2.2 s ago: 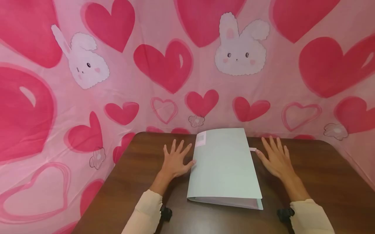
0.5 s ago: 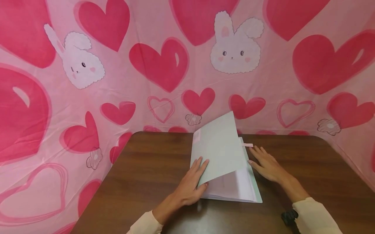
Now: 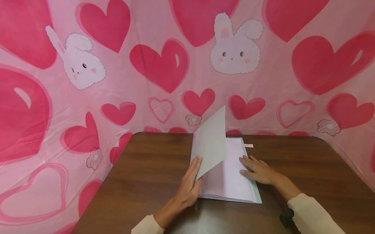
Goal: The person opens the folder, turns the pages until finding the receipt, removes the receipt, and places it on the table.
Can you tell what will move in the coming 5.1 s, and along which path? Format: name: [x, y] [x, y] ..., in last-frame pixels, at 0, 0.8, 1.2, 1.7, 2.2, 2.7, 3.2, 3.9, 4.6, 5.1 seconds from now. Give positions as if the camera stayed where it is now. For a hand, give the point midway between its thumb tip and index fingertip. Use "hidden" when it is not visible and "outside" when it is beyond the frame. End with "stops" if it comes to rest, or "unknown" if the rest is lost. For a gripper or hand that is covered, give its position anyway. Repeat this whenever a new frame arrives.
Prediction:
mint green folder: [211, 146] [201, 138] [196, 141] [190, 142] [185, 143] [179, 142] [172, 144] [167, 152] stops
left hand: [202, 169] [197, 162] [197, 158] [186, 150] [180, 145] [169, 146] [160, 152] [165, 163] [193, 172] [205, 180]

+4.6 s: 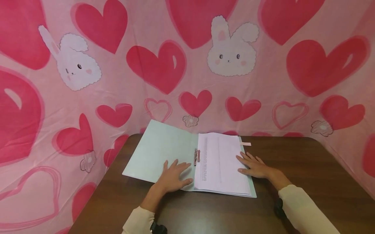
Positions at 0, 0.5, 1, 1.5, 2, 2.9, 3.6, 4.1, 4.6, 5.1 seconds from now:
left hand: [191, 174] [203, 181] stops

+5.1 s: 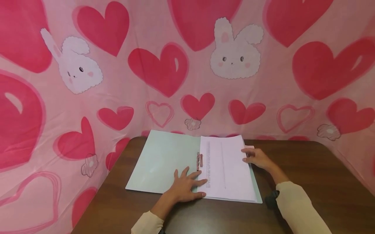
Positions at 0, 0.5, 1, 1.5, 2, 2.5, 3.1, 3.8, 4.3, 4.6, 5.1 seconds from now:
white page with a few printed lines: [225, 167] [225, 167] [225, 167] [225, 167] [225, 164] [224, 160] [219, 156] [212, 153] [205, 156] [204, 160] [199, 160]
right hand: [243, 155] [243, 158] [244, 160] [244, 162] [244, 155] [238, 148] [228, 141] [214, 139] [210, 137] [211, 136] [219, 143]

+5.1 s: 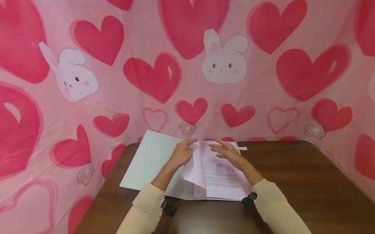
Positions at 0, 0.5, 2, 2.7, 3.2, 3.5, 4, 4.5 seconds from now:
white page with a few printed lines: [194, 162] [187, 160] [179, 167] stops
left hand: [194, 145] [183, 144] [165, 168] [168, 170] [184, 171] [190, 173] [203, 179] [204, 181]
right hand: [213, 145] [225, 163] [234, 169] [234, 169] unknown

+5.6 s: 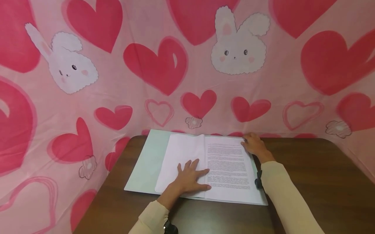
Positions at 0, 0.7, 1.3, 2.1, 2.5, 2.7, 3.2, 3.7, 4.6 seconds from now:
right hand: [244, 140] [241, 142] [245, 150] [247, 158] [248, 161] [248, 162] [249, 162] [249, 158] [239, 145]

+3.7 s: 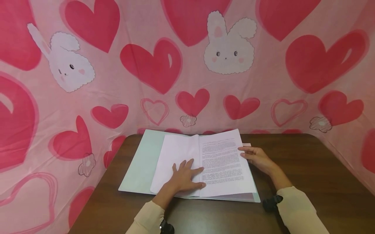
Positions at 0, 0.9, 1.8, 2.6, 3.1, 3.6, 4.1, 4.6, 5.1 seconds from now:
white page with dense text: [224, 162] [219, 158] [209, 150] [202, 159] [196, 157] [192, 157] [182, 160] [179, 161] [178, 163]
left hand: [205, 177] [203, 172] [215, 138] [207, 135] [196, 139] [187, 142] [174, 147] [167, 154] [165, 159]
right hand: [240, 153] [231, 141] [213, 133] [209, 130] [215, 144] [225, 161] [231, 165] unknown

